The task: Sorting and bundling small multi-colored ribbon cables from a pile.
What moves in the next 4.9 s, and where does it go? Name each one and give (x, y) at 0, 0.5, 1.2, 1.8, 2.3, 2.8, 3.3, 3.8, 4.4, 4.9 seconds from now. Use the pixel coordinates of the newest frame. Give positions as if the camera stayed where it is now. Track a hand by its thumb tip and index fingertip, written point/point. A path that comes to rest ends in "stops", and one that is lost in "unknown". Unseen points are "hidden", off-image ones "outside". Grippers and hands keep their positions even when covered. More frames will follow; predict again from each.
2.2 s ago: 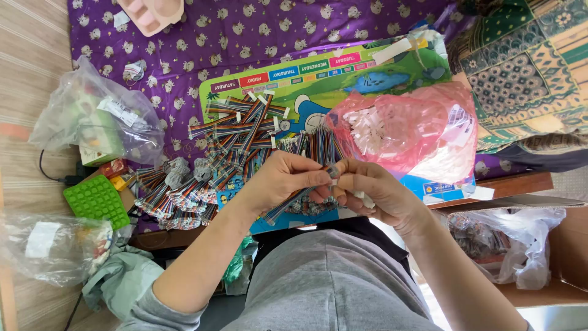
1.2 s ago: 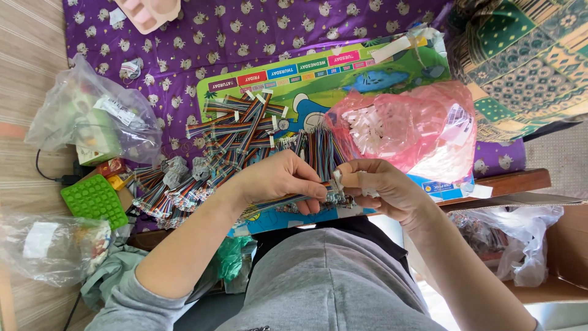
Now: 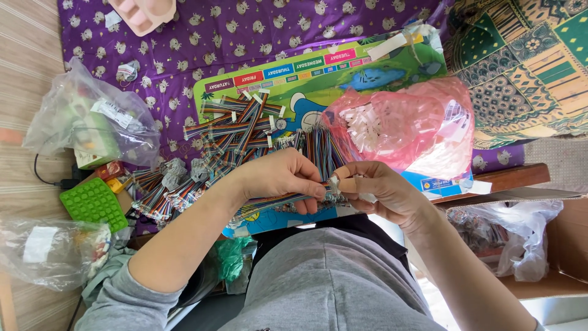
multi-colored ribbon cable: (278, 200) (280, 200) (283, 212) (294, 193) (293, 183) hidden hidden hidden hidden hidden
multi-colored ribbon cable: hidden hidden hidden hidden hidden hidden (325, 161) (316, 156) (318, 168) (313, 194)
small white connector: (334, 181) (332, 182) (326, 191) (332, 178) (326, 168) hidden hidden hidden hidden hidden
handful of white connectors: (367, 197) (367, 197) (353, 189) (360, 183) (354, 173) (356, 183) (357, 193) hidden hidden hidden
left hand: (325, 196)/(323, 199) (325, 198)/(325, 199) (323, 203)/(321, 211) (324, 185)/(321, 200) (315, 180)/(311, 193) (317, 206)/(314, 178) (330, 187)/(319, 189) (315, 151)/(322, 141) (317, 133)/(326, 136) (335, 170)/(335, 178)
right hand: (340, 185)/(337, 181) (338, 185)/(334, 182) (325, 196)/(327, 193) (334, 184)/(336, 180) (328, 173)/(329, 171) (329, 190)/(331, 194) (338, 176)/(335, 186) (331, 193)/(335, 197) (338, 200)/(330, 198) (339, 143)/(332, 159)

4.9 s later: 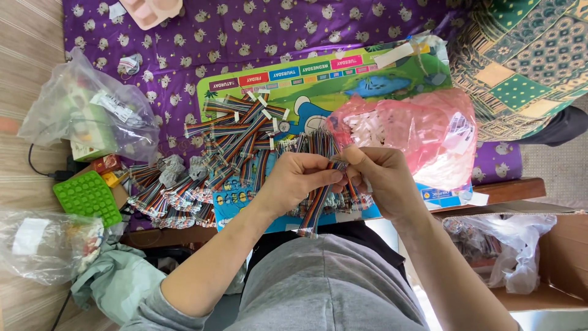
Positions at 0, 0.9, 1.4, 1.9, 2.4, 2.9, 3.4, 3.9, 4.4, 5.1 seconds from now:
multi-colored ribbon cable: (319, 197) (316, 192) (313, 192) (307, 190) (300, 193) (301, 197) (299, 202) (297, 200) (290, 196) (287, 193)
small white connector: hidden hidden hidden hidden (345, 160) (341, 176) (337, 177) (344, 184) stops
handful of white connectors: hidden hidden (355, 184) (360, 183) (363, 185) (365, 197) (360, 202) (375, 200) stops
left hand: (343, 174)/(342, 182) (340, 165)/(347, 167) (339, 168)/(345, 170) (332, 169)/(335, 169) (330, 176)/(334, 179) (337, 185)/(341, 187) (342, 197)/(343, 199) (336, 204)/(336, 205) (334, 197)/(334, 198) (334, 193)/(336, 197)
right hand: (347, 146)/(339, 162) (342, 146)/(335, 150) (343, 147)/(334, 154) (358, 147)/(335, 148) (353, 165)/(340, 162) (347, 185)/(337, 182) (341, 179)/(330, 175) (349, 185)/(342, 185) (350, 189)/(347, 188) (351, 187)/(345, 183)

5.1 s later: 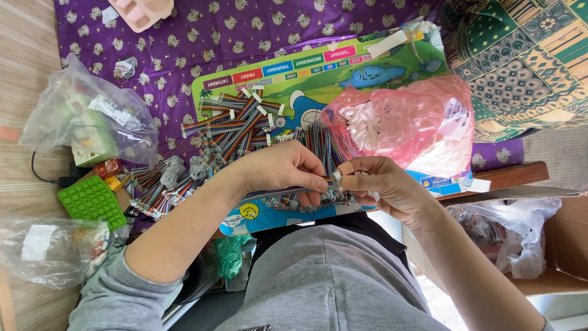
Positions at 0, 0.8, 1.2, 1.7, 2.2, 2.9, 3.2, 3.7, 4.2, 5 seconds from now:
multi-colored ribbon cable: (280, 191) (284, 200) (286, 195) (289, 194) (286, 198) (285, 200) (290, 188) (292, 187) (293, 186) (298, 180)
handful of white connectors: (371, 194) (361, 177) (357, 181) (358, 177) (358, 178) (360, 179) (362, 175) stops
left hand: (326, 189)/(329, 193) (325, 190)/(328, 195) (322, 187)/(325, 197) (316, 169)/(323, 175) (323, 175)/(326, 184) (323, 176)/(328, 184) (313, 182)/(321, 187) (321, 180)/(330, 184) (320, 179)/(319, 194) (321, 175)/(317, 188)
right hand: (344, 182)/(338, 178) (336, 184)/(336, 179) (331, 186)/(331, 182) (337, 183)/(337, 177) (339, 186)/(338, 179) (339, 190)/(337, 182) (339, 185)/(339, 177) (339, 184)/(339, 176) (336, 181)/(338, 177) (336, 175)/(337, 172)

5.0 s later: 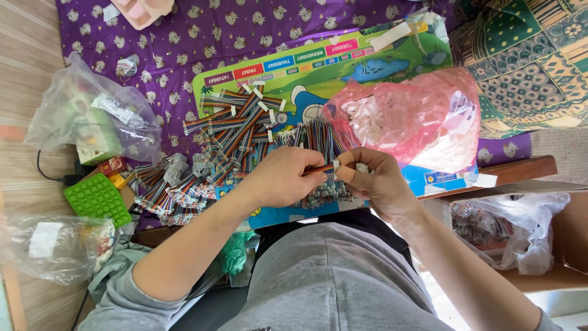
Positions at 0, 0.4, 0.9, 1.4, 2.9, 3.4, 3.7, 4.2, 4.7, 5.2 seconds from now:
multi-colored ribbon cable: (299, 176) (296, 176) (277, 158) (235, 107) (235, 107) (235, 107) (235, 107) hidden hidden hidden
multi-colored ribbon cable: hidden hidden hidden hidden (300, 144) (305, 153) (309, 184) (306, 188) (297, 192) (285, 190)
small white connector: (336, 165) (331, 164) (320, 151) (269, 101) (269, 101) (269, 101) (269, 101) hidden hidden hidden
left hand: (323, 171)/(319, 184) (322, 169)/(319, 182) (297, 156)/(301, 164) (328, 185)/(319, 168) (313, 153)/(323, 149) (284, 111)/(296, 106) (335, 146)/(339, 156) (330, 159)/(322, 175) (325, 165)/(321, 173) (310, 163)/(308, 171)
right hand: (338, 171)/(339, 167) (332, 170)/(333, 167) (345, 156)/(341, 156) (352, 172)/(350, 171) (326, 190)/(325, 197) (328, 199)/(328, 211) (334, 132)/(326, 145) (329, 133)/(319, 145) (333, 135)/(324, 144) (314, 136)/(302, 150)

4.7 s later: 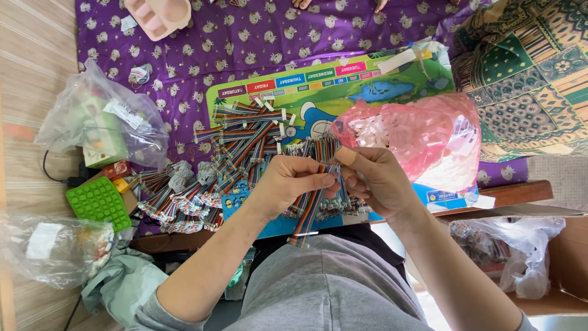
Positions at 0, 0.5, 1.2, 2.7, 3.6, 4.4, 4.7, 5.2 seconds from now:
multi-colored ribbon cable: (309, 205) (298, 203) (290, 187) (290, 205) (288, 198) (286, 194) stops
handful of white connectors: hidden hidden hidden (348, 197) (367, 200) stops
left hand: (339, 180)/(334, 187) (324, 178)/(321, 185) (312, 164)/(320, 169) (322, 191)/(328, 192) (331, 200)/(331, 202) (325, 195)/(327, 198) (326, 195)/(328, 198) (322, 195)/(324, 201)
right hand: (344, 152)/(334, 160) (327, 152)/(314, 164) (317, 148)/(312, 146) (332, 185)/(327, 172) (352, 186)/(343, 182) (351, 189)/(345, 179) (350, 190)/(342, 179) (346, 187)/(341, 181)

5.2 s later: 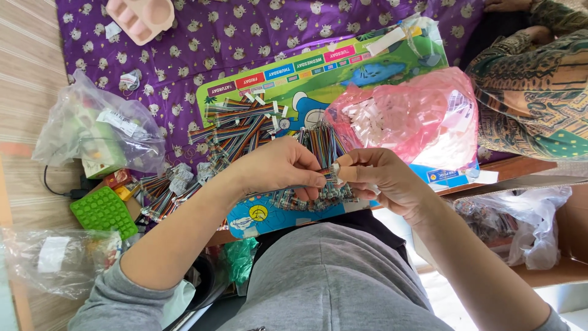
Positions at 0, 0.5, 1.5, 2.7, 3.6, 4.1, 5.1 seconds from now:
multi-colored ribbon cable: (287, 184) (287, 184) (292, 176) (246, 126) stops
multi-colored ribbon cable: hidden hidden hidden hidden (356, 176) (356, 156) (316, 161)
small white connector: (335, 168) (333, 167) (332, 166) (268, 85) stops
handful of white connectors: (369, 188) hidden hidden hidden (391, 213) hidden hidden
left hand: (321, 183)/(324, 190) (322, 181)/(324, 188) (319, 172)/(321, 188) (322, 196)/(323, 187) (315, 154)/(321, 159) (353, 190)/(359, 183) (305, 120)/(316, 115)
right hand: (345, 173)/(340, 168) (339, 173)/(339, 169) (330, 171)/(332, 167) (369, 171)/(371, 171) (377, 197)/(379, 211) (361, 204)/(358, 207) (334, 207)/(333, 212)

